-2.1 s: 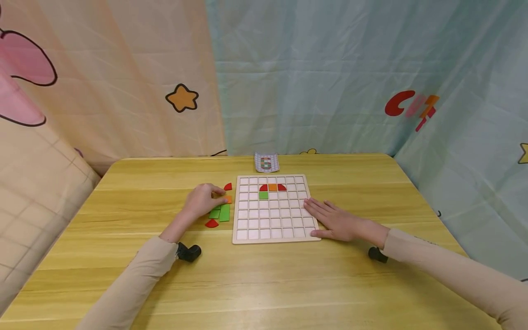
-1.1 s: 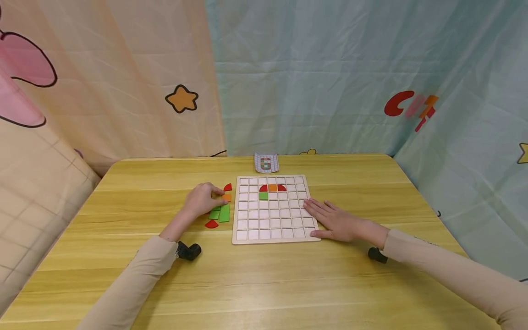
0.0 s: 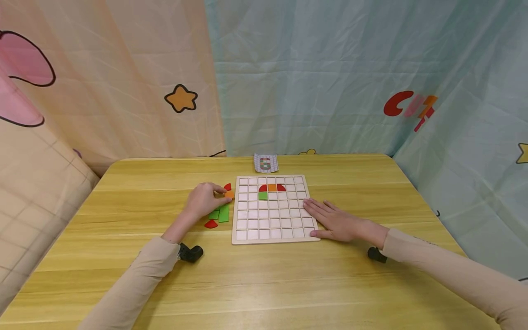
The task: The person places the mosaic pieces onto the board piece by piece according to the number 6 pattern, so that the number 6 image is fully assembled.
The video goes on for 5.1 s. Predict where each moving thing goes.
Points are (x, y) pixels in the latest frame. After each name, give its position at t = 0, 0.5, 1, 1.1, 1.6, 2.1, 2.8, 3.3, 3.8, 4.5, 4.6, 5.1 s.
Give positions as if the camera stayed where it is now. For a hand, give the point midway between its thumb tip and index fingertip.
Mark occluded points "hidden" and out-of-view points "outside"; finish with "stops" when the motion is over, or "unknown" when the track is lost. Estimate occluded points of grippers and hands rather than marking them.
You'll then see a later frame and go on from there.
orange square tile: (229, 194) (239, 196) (250, 198) (252, 199) (259, 202) (263, 204) stops
left hand: (226, 196) (237, 197) (247, 200) (249, 200) (256, 204) (260, 205) (261, 205) (260, 205) (260, 204) (253, 204) (250, 203) (230, 203)

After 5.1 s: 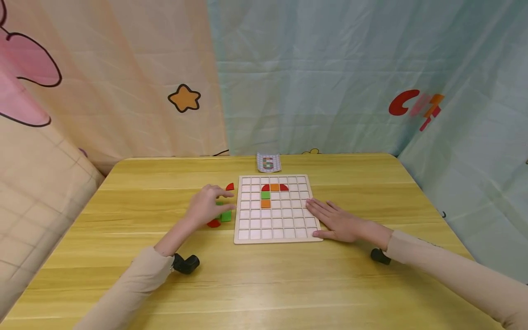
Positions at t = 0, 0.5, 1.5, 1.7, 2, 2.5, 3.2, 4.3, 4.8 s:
green square tile: (219, 204) (219, 204) (218, 204) (218, 203) (218, 202) (219, 202) (228, 200) (259, 200) (270, 200)
left hand: (232, 203) (214, 207) (216, 204) (216, 203) (217, 204) (218, 203) (226, 202) (259, 203) (271, 203)

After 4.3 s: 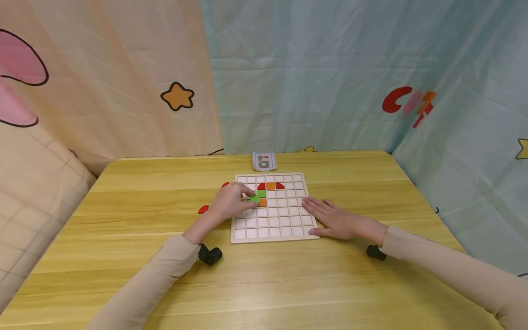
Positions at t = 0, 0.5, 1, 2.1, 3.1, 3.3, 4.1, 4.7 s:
green square tile: (255, 199) (267, 198) (271, 200) stops
left hand: (255, 201) (267, 201) (272, 202) (272, 203) (240, 186) (233, 184) (225, 185) (223, 189)

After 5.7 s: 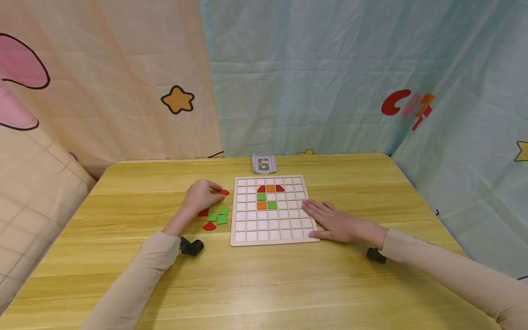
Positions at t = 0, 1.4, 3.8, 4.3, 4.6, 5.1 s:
red quarter-circle tile: (224, 192) (248, 196) (283, 203) stops
left hand: (220, 194) (246, 198) (281, 206) (281, 204) (281, 205) (275, 206)

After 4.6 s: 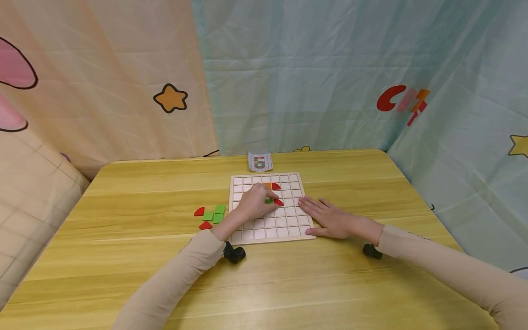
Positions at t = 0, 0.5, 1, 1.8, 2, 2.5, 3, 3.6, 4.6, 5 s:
green square tile: (219, 209) (219, 209) (219, 209) (219, 209) (220, 208) (221, 207) (220, 205) (220, 204) (226, 201) (234, 201)
left hand: (277, 204) (271, 204) (252, 206) (223, 208) (221, 209) (219, 207) (219, 205) (219, 206) (225, 203) (233, 203)

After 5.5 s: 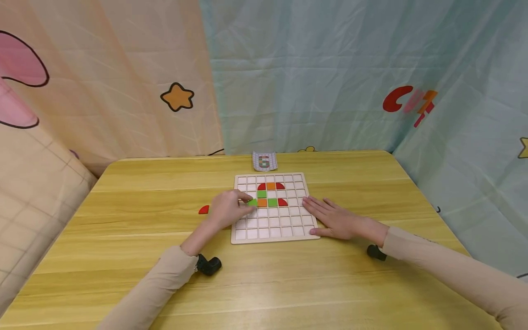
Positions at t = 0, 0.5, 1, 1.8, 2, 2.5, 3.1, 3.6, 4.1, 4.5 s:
green square tile: (252, 203) (267, 205) (278, 208) (282, 211) stops
left hand: (252, 205) (266, 208) (278, 210) (282, 212) (282, 212) (285, 212) (278, 211) (260, 210) (238, 213) (224, 216)

